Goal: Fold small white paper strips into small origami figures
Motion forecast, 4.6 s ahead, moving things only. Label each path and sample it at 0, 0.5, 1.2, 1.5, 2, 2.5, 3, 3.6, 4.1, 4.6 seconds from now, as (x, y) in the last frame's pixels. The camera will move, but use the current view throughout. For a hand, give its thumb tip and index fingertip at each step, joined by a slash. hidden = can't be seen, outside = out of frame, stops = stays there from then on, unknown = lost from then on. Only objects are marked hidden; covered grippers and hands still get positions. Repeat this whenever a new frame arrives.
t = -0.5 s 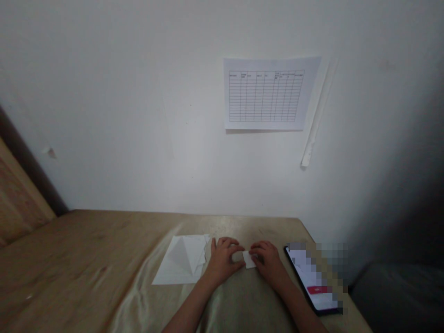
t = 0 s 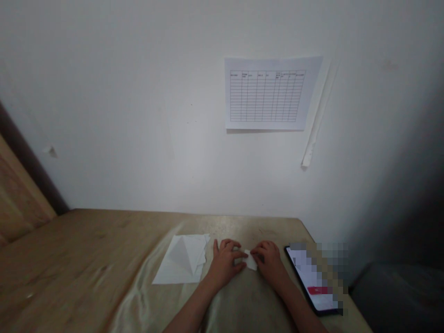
right hand: (256, 255)/(250, 255) (266, 263)/(251, 259) (258, 259)/(251, 259) (256, 259)/(251, 262) (254, 257)/(252, 257) stops

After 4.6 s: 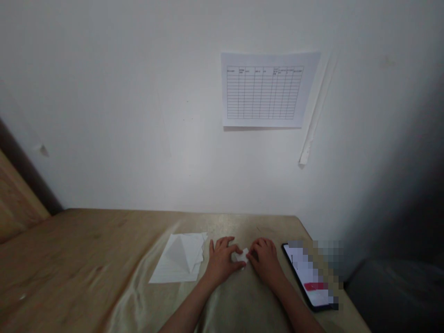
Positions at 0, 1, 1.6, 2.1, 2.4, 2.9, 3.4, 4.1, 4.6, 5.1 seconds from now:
right hand: (250, 254)/(250, 255) (250, 262)/(250, 255) (250, 259)/(250, 255) (254, 253)/(252, 254) (255, 251)/(253, 253) (253, 253)/(251, 253) (249, 261)/(250, 253) (249, 263)/(249, 253) (251, 254)/(250, 252) (253, 249)/(251, 250)

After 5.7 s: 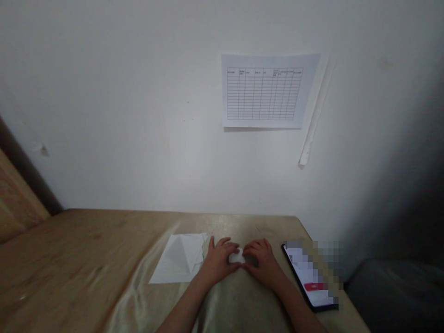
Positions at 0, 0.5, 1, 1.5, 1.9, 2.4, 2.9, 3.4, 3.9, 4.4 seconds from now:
left hand: (240, 268)/(241, 254) (238, 262)/(238, 261) (237, 256)/(237, 256) stops
right hand: (246, 265)/(242, 257) (246, 258)/(241, 259) stops

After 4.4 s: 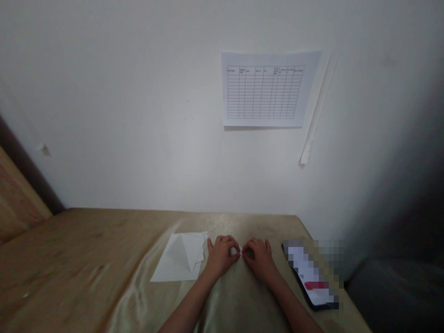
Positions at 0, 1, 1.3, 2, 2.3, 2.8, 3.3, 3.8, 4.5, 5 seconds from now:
left hand: (238, 255)/(240, 253) (235, 256)/(240, 253) (233, 253)/(238, 251) (235, 255)/(237, 252) (237, 264)/(237, 252) (240, 263)/(240, 253) (237, 252)/(241, 254) (238, 260)/(240, 254) (239, 265)/(241, 256) (238, 261)/(241, 249)
right hand: (245, 254)/(243, 253) (253, 256)/(243, 253) (249, 259)/(243, 254) (250, 257)/(241, 252) (249, 257)/(241, 251) (249, 257)/(242, 249) (248, 254)/(243, 252) (248, 256)/(243, 252) (246, 269)/(243, 251) (247, 260)/(241, 251)

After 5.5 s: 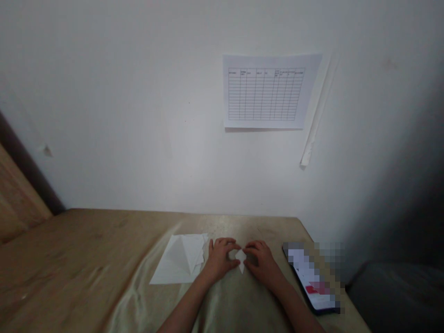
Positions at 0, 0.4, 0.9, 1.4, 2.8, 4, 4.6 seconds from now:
left hand: (238, 264)/(241, 250) (238, 264)/(241, 252) (238, 264)/(240, 257) (238, 263)/(240, 257) (238, 264)/(237, 260) (238, 265)/(240, 258) (239, 264)/(241, 259)

